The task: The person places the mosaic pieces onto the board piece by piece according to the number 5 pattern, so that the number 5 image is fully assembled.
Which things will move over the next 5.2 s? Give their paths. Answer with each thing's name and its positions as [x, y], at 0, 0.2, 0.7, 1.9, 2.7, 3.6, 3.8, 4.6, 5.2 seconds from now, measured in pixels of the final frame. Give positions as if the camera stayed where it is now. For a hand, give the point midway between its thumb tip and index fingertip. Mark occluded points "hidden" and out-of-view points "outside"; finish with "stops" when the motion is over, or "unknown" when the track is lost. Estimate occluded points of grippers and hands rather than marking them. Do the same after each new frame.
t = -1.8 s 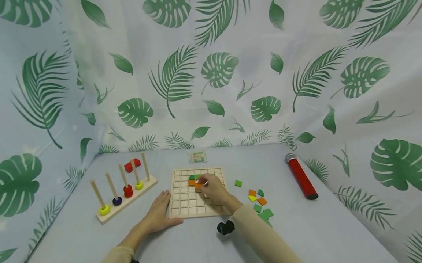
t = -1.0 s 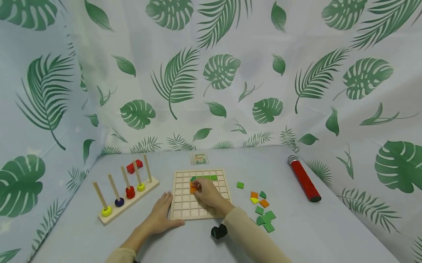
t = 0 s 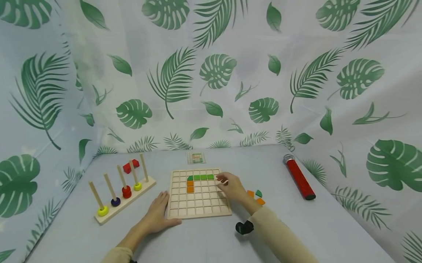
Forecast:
orange square tile: [260, 202] [260, 202] [260, 202] [261, 200] [244, 188] [212, 189] [205, 189] [198, 189] [198, 190]
right hand: [224, 180] [239, 180] [259, 187] [267, 198] [251, 186] [220, 187] [213, 186] [206, 186] [207, 186]

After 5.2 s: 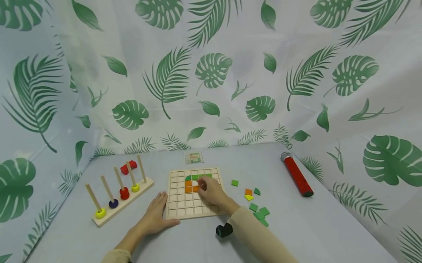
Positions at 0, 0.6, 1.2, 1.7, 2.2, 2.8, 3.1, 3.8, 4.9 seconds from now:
orange square tile: [249, 191] [249, 191] [249, 191] [249, 191] [247, 191] [246, 189] [247, 189] [239, 183] [205, 188]
right hand: [205, 185] [233, 179] [257, 182] [257, 189] [254, 189] [251, 188] [254, 187] [246, 181] [212, 185]

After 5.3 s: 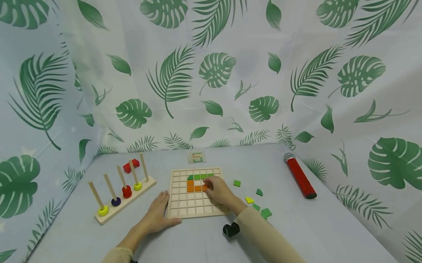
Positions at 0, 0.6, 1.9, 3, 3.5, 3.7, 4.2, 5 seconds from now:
yellow quarter-circle tile: [249, 199] [249, 199] [249, 201] [247, 196] [233, 189] [224, 187] [217, 184] [212, 187]
right hand: [211, 185] [212, 185] [255, 193] [251, 193] [237, 187] [229, 185] [221, 184] [217, 185]

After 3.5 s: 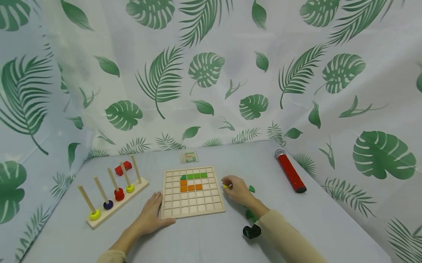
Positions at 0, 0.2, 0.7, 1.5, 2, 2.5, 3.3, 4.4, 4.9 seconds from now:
yellow quarter-circle tile: [226, 187] [217, 185] [209, 183] [205, 185] stops
green square tile: [259, 208] [259, 208] [259, 208] [259, 208] [259, 208] [259, 208] [259, 208] [259, 205] [250, 195]
right hand: [230, 185] [222, 183] [214, 182] [210, 183] [214, 181] [234, 182] [264, 195] [266, 201] [259, 193]

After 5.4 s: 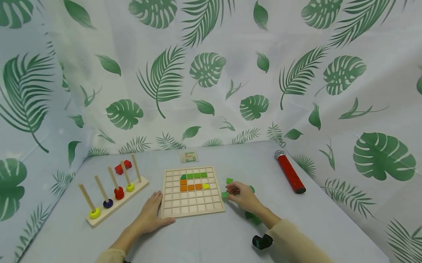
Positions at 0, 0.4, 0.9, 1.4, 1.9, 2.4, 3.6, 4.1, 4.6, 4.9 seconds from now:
green square tile: [225, 194] [212, 192] [207, 192] stops
green square tile: [248, 204] [248, 204] [248, 204] [248, 204] [248, 204] [248, 204] [248, 204] [246, 203] [237, 195] [228, 194]
right hand: [234, 192] [221, 190] [216, 189] [215, 189] [216, 188] [229, 186] [254, 200] [253, 199] [245, 192] [237, 192]

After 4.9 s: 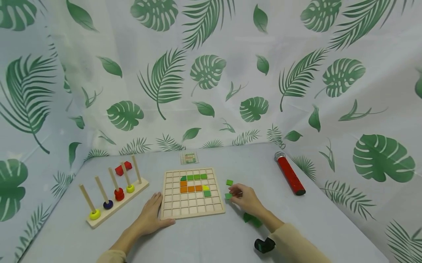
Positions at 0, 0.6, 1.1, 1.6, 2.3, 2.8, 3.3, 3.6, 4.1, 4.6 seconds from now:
green square tile: [228, 196] [214, 199] [208, 200] stops
right hand: [237, 193] [222, 196] [216, 197] [216, 197] [223, 195] [243, 194] [256, 204] [262, 209] [259, 212] [260, 206]

